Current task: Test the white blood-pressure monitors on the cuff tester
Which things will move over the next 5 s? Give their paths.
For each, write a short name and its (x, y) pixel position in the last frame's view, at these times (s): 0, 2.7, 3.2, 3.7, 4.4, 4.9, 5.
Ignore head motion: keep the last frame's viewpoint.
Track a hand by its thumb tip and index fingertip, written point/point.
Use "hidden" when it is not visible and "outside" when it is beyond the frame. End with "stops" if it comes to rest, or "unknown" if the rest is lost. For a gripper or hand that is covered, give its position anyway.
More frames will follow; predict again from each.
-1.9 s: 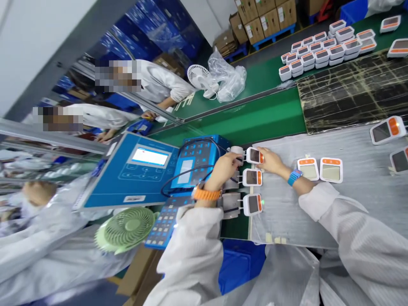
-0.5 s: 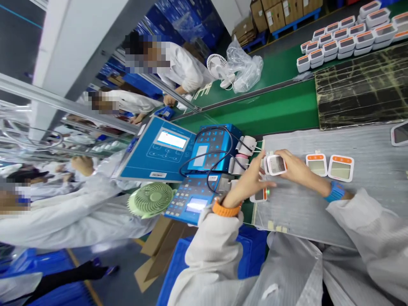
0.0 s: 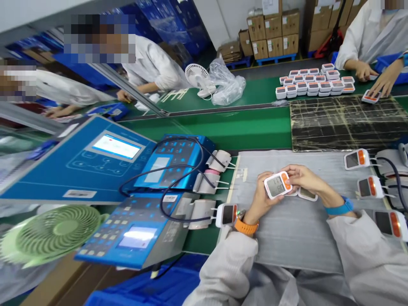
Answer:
white and orange blood-pressure monitor: (278, 184) (366, 87) stops
white and orange blood-pressure monitor: (289, 187) (364, 102) stops
white and orange blood-pressure monitor: hidden hidden hidden (288, 186) (242, 171) (240, 168) (241, 168)

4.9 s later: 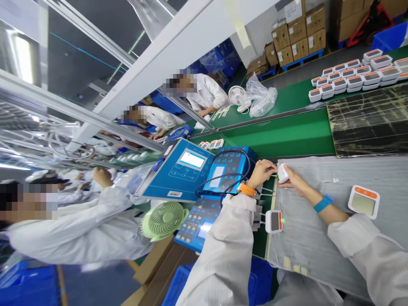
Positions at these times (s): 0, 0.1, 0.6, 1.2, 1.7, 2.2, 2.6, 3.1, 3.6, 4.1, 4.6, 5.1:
white and orange blood-pressure monitor: (364, 202) (364, 202) (364, 202) (364, 202) (364, 202) (364, 202) (357, 197) (351, 194) (282, 189) stops
left hand: (277, 170)/(277, 170) (277, 170)/(277, 170) (278, 169)/(278, 171) (282, 175)/(279, 177) (281, 175)/(279, 177) (281, 181)/(282, 163) (280, 178)/(281, 160) (269, 192)/(272, 193) (275, 187)/(275, 187) (275, 186)/(275, 188) (277, 193)/(276, 194) (279, 195)/(275, 186)
right hand: (283, 165)/(278, 172) (283, 166)/(278, 172) (281, 166)/(277, 173) (282, 165)/(277, 172) (281, 167)/(279, 167) (275, 170)/(283, 165) (343, 201)/(350, 185) (344, 204)/(345, 190) (283, 181)/(276, 187) (280, 183)/(277, 190) (280, 182)/(276, 191) (275, 185)/(274, 189)

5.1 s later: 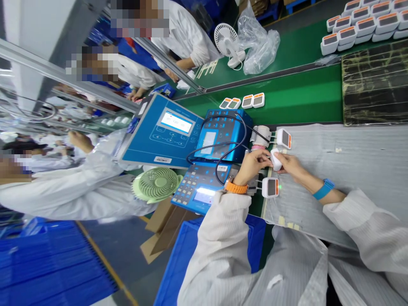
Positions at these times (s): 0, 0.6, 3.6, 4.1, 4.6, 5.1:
white and orange blood-pressure monitor: (270, 187) (271, 187) outside outside outside hidden
white and orange blood-pressure monitor: (225, 103) (225, 103) hidden (326, 135) (332, 151) (285, 180)
white and orange blood-pressure monitor: (234, 104) (234, 104) hidden (353, 141) (365, 153) (358, 157)
white and orange blood-pressure monitor: (247, 101) (247, 101) (323, 172) (331, 187) stops
white and orange blood-pressure monitor: (258, 100) (258, 100) hidden (358, 188) (362, 196) (362, 196)
left hand: (275, 164)/(272, 155) (259, 189)/(264, 183) unknown
right hand: (272, 154)/(271, 158) (275, 199)/(271, 180) (320, 180)/(318, 164) (332, 198)/(329, 181) (327, 160)/(335, 145) (284, 176)/(281, 171)

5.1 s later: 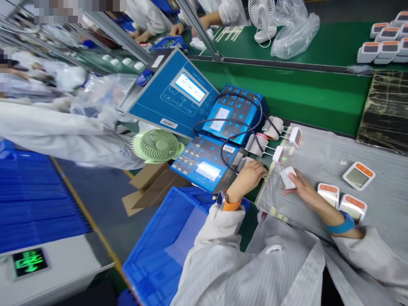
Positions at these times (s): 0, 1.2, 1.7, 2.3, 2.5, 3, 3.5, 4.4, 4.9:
white and orange blood-pressure monitor: (288, 178) (272, 178) (272, 178) (270, 178) (268, 180) (267, 181) (271, 178) stops
left hand: (266, 172)/(267, 174) (263, 179)/(266, 177) (265, 180)/(267, 181) (263, 182)/(266, 180) (266, 189)/(266, 169) (264, 188)/(266, 172) (278, 166)/(275, 146) (284, 157)/(270, 141) outside
right hand: (288, 173)/(285, 168) (274, 171)/(269, 173) (273, 171)/(267, 173) (265, 175)/(268, 170) (257, 190)/(272, 169) (278, 189)/(277, 176) (311, 200)/(304, 196) (404, 231)/(395, 220) outside

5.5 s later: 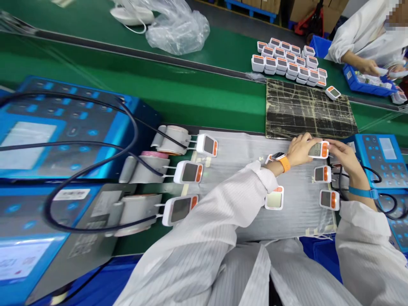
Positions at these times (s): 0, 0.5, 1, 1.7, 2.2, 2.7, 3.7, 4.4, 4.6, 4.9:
white and orange blood-pressure monitor: (319, 150) (324, 117) (326, 100) stops
white and orange blood-pressure monitor: (322, 174) (322, 174) (328, 177) (322, 164) (329, 112) stops
white and orange blood-pressure monitor: (272, 166) (272, 166) (272, 166) (272, 166) (276, 162) (324, 166) (315, 154) stops
left hand: (310, 157)/(321, 141) (314, 169)/(313, 153) (324, 185)/(331, 167) (314, 172)/(325, 153) (282, 171)/(276, 156) (319, 181)/(324, 156) (313, 165)/(313, 150) stops
right hand: (326, 147)/(324, 142) (329, 125)/(330, 124) (333, 180)/(328, 175) (328, 164)/(325, 161) (334, 119)/(328, 121) (319, 169)/(320, 168) (319, 153)/(316, 155) (320, 160)/(317, 158) stops

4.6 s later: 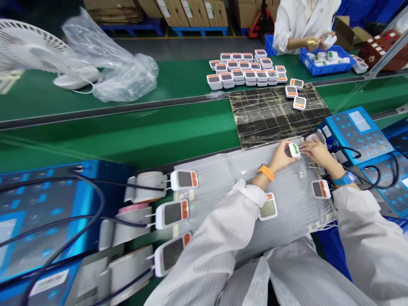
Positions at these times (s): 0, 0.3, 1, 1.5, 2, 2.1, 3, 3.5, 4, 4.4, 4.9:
white and orange blood-pressure monitor: (268, 207) (268, 207) (268, 207) (270, 200) (292, 175) (297, 175) (301, 169) (302, 169) stops
left hand: (298, 159)/(293, 145) (298, 159)/(294, 145) (302, 164)/(294, 146) (275, 208)/(279, 192) (292, 189)/(301, 165) (301, 189)/(305, 162) (301, 179)/(300, 162) (303, 179)/(303, 162) (304, 178)/(304, 162) stops
right hand: (303, 152)/(300, 153) (304, 151)/(301, 154) (315, 151)/(306, 147) (298, 151)/(303, 140) (295, 171)/(294, 167) (297, 174)/(296, 170) (309, 163)/(306, 165) (310, 164)/(307, 164) (311, 167)/(308, 169) (311, 169)/(309, 174) (311, 168)/(310, 174)

